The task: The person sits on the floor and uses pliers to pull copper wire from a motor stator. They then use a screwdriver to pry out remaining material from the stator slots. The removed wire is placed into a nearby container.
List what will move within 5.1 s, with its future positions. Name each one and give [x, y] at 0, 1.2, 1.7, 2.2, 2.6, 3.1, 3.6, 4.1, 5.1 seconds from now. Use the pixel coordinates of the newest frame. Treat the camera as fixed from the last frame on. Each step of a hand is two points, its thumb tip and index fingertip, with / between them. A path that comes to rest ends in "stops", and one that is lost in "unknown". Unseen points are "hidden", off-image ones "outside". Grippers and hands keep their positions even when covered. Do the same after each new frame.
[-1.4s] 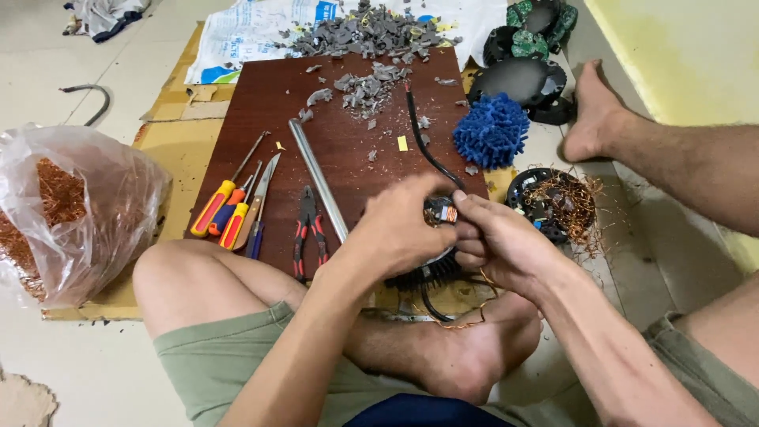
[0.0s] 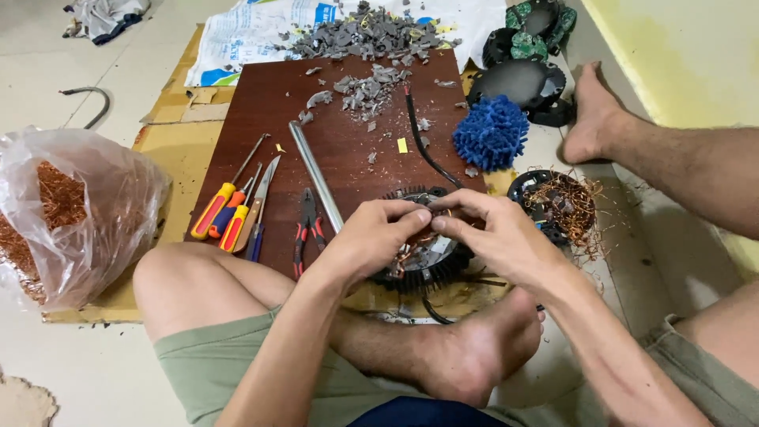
bunch of copper wire: [409, 249] [638, 158] [612, 162] [500, 177] [463, 203] [426, 228] [460, 209] [556, 150] hidden
small black coil core: [429, 219] [504, 181] hidden hidden hidden hidden hidden hidden hidden
left hand: [430, 218]/[431, 214] [519, 189]/[512, 199] [532, 293]/[489, 268] [461, 180]/[473, 187] [462, 153]/[470, 180] [418, 182]/[424, 206] [409, 160]/[469, 193] [445, 173]/[438, 193] [352, 262]/[351, 262]
right hand: [435, 222]/[430, 210] [669, 185]/[673, 172] [620, 177]/[626, 174] [546, 154]/[532, 160] [461, 186]/[444, 188] [462, 172]/[452, 153] [431, 193]/[436, 192] [537, 154]/[535, 143] [471, 172]/[497, 170]

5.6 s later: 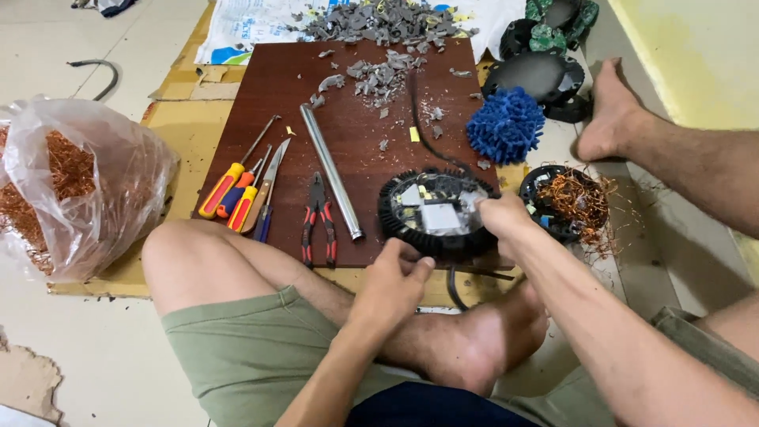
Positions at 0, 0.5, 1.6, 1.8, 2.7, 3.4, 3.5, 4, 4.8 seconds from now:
round black finned motor housing with cable: [439, 211] [441, 199] [440, 180] [433, 179] [444, 209] [442, 225] [438, 225] [446, 229] [452, 214]
blue-handled screwdriver: [263, 218] [263, 218] [263, 218] [263, 218] [373, 238] [392, 249] [406, 253] [398, 256] [352, 219]
left hand: [427, 264]/[416, 259] [361, 246]/[339, 239] [362, 231]/[357, 219] [320, 217]/[303, 209] [363, 250]/[370, 240] [379, 262]/[385, 256] [402, 273]/[404, 277] [387, 275]/[394, 264] [345, 244]/[345, 228]
right hand: [472, 202]/[486, 206] [479, 169]/[493, 158] [480, 180]/[496, 156] [482, 174]/[492, 156] [455, 177]/[465, 164] [458, 183]/[463, 166] [456, 183]/[460, 167] [448, 188]/[451, 181] [470, 171]/[478, 164]

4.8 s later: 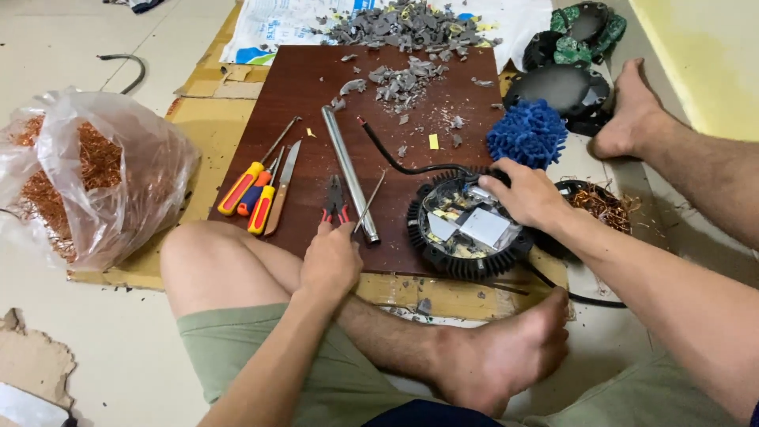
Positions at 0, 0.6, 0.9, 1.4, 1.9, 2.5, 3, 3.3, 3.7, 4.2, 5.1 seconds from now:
round black finned motor housing with cable: [467, 224] [466, 223] [469, 232] [471, 240] [469, 242] [470, 234] [475, 227] [472, 226] [475, 229] [472, 232] [472, 225]
blue-handled screwdriver: [361, 221] [359, 215] [405, 270] [413, 261] [420, 253] [416, 271] [416, 259] [421, 241] [426, 243] [433, 245] [429, 239]
left hand: [353, 245]/[354, 230] [356, 233]/[359, 230] [386, 281]/[387, 275] [411, 247]/[407, 254] [402, 261]/[403, 267] [404, 304]/[406, 276] [408, 288]/[417, 262] [410, 255]/[412, 248] [428, 251]/[421, 246] [416, 274]/[422, 265] [423, 272]/[429, 245]
right hand: [482, 178]/[490, 170] [479, 180]/[486, 171] [483, 188]/[489, 171] [479, 196]/[484, 177] [476, 199]/[482, 179] [484, 187]/[489, 170] [485, 180]/[494, 169] [483, 180]/[491, 168] [485, 183]/[490, 171] [482, 187]/[485, 177] [439, 209]/[449, 195]

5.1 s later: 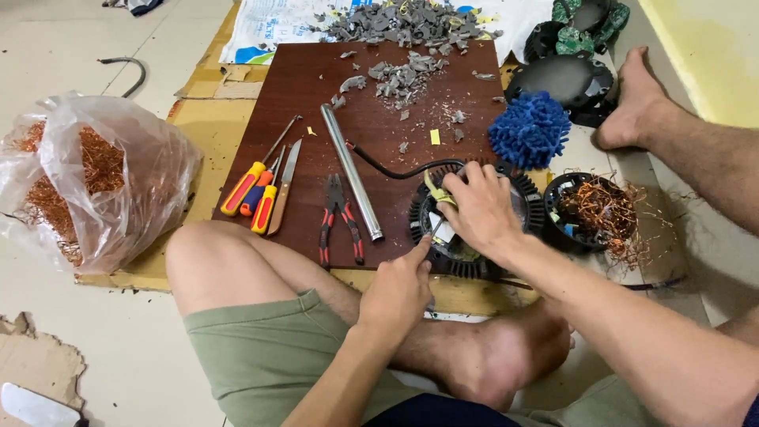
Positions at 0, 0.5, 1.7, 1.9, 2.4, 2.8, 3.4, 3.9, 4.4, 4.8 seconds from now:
blue-handled screwdriver: [432, 235] [433, 237] [426, 238] [427, 237] [425, 253] [444, 251] [443, 252] [348, 229] [283, 211] [295, 225]
left hand: [426, 268]/[432, 242] [428, 270]/[429, 243] [427, 266]/[426, 241] [425, 264]/[425, 241] [409, 266]/[421, 262] [429, 290]/[434, 258] [432, 287]/[438, 258] [353, 253]/[344, 235] [306, 234]/[301, 228] [357, 231]/[316, 213]
right hand: [441, 206]/[452, 191] [438, 210]/[455, 202] [441, 235]/[459, 185] [438, 233]/[460, 209] [445, 215]/[453, 194] [446, 217]/[454, 193] [442, 231]/[449, 218] [436, 203]/[448, 183] [446, 196]/[453, 188] [448, 190]/[453, 185]

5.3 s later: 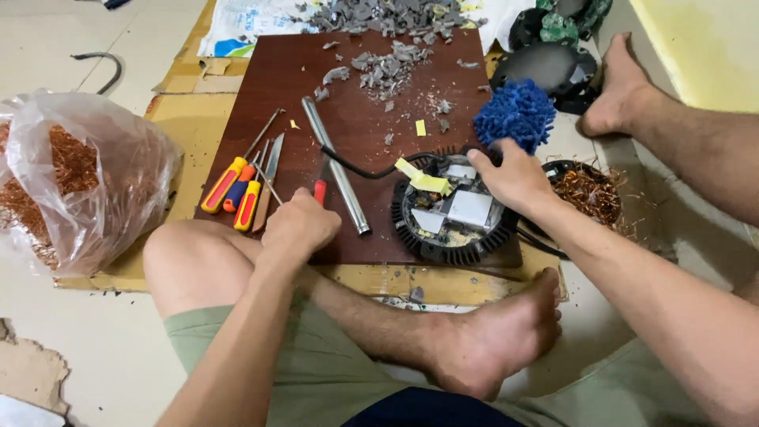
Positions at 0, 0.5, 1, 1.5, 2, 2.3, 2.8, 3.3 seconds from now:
red and black pliers: [318, 196] [409, 229] [412, 221] [419, 216] [421, 214] [430, 216] [407, 249] [441, 221]
left hand: [318, 218]/[305, 207] [391, 259]/[379, 252] [390, 236]/[386, 238] [406, 235]/[390, 230] [414, 225]/[401, 226] [423, 236]/[409, 239] [429, 246]/[426, 249] [449, 244]/[433, 248]
right hand: [472, 154]/[493, 149] [472, 169]/[488, 152] [440, 196]/[455, 185] [434, 194]/[460, 181] [492, 146]/[504, 155] [490, 170]/[509, 177] [500, 171]/[513, 175] [503, 175]/[512, 174]

